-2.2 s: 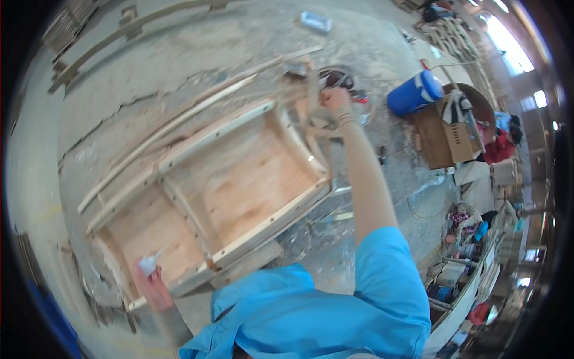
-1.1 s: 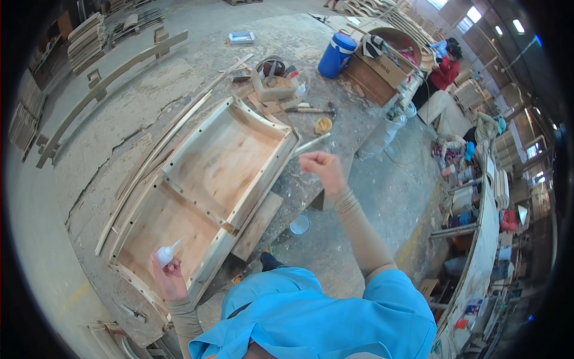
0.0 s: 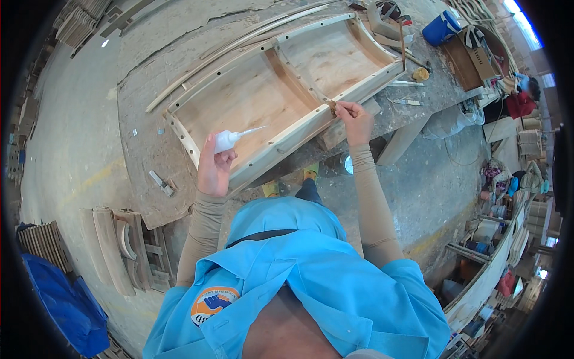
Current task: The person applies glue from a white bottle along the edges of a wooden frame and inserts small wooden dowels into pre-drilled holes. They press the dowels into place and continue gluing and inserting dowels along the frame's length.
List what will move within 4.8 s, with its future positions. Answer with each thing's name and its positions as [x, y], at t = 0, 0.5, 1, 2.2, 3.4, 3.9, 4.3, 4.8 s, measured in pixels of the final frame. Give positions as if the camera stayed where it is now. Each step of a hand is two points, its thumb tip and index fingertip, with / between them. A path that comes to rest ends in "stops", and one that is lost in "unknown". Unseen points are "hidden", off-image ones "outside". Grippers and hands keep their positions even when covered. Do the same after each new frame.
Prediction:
white glue bottle: [225, 140] [224, 144] [218, 144] [233, 141] stops
left hand: [208, 135]/[226, 134] [207, 140]/[224, 138] [202, 141]/[217, 139] [217, 135]/[233, 135] stops
right hand: [339, 106]/[338, 104] [336, 105]/[337, 101] [331, 110]/[330, 109] [324, 129]/[347, 109] [319, 123]/[332, 97] [320, 123]/[330, 99] stops

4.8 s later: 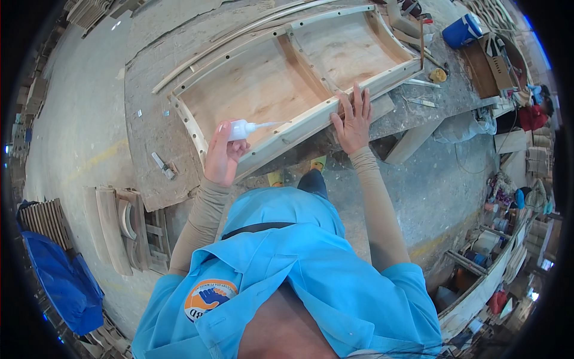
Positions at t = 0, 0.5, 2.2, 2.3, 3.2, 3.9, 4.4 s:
right hand: [331, 115]/[340, 92] [332, 114]/[342, 90] [333, 121]/[355, 97] [331, 120]/[357, 97] [325, 118]/[353, 95] [328, 123]/[348, 97] [326, 119]/[344, 93]

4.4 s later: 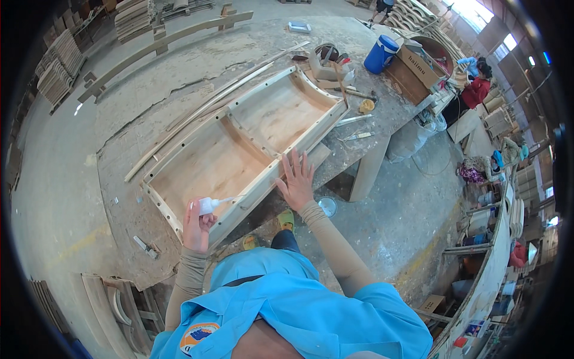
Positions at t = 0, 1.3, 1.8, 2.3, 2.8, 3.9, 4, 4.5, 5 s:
white glue bottle: [206, 206] [206, 205] [205, 206] [206, 206] [207, 206] [203, 207] [202, 207] [206, 203] [243, 192]
left hand: [194, 201]/[204, 201] [194, 201]/[206, 199] [194, 202]/[205, 200] [195, 202]/[207, 200] [195, 202]/[207, 200] [191, 203]/[202, 202] [190, 204]/[201, 201] [194, 204]/[204, 198] [230, 193]/[237, 186]
right hand: [274, 182]/[283, 155] [284, 183]/[296, 156] unknown

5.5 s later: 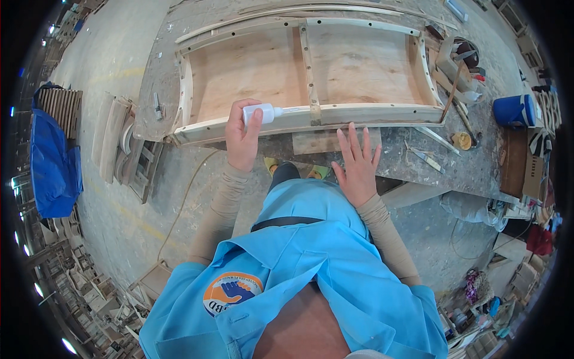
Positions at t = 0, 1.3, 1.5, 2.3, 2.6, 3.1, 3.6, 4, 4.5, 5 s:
white glue bottle: [259, 114] [274, 113] [275, 114] [274, 113] [273, 113] [271, 114] [269, 114] [270, 116] [273, 116] [276, 117]
left hand: [259, 109]/[259, 105] [280, 113]/[272, 104] stops

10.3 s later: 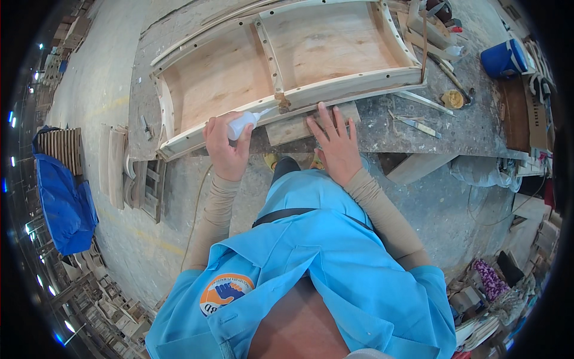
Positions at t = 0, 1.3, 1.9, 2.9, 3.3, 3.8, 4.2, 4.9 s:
white glue bottle: [242, 124] [246, 120] [239, 121] [240, 124] [238, 127] [218, 115] [216, 111] [189, 103]
left hand: [247, 124]/[239, 116] [253, 121]/[241, 112] [247, 120]/[236, 110] [250, 124]/[238, 116] [245, 126]/[234, 118] [199, 114]/[216, 107] [197, 109]/[217, 103] [173, 101]/[190, 97]

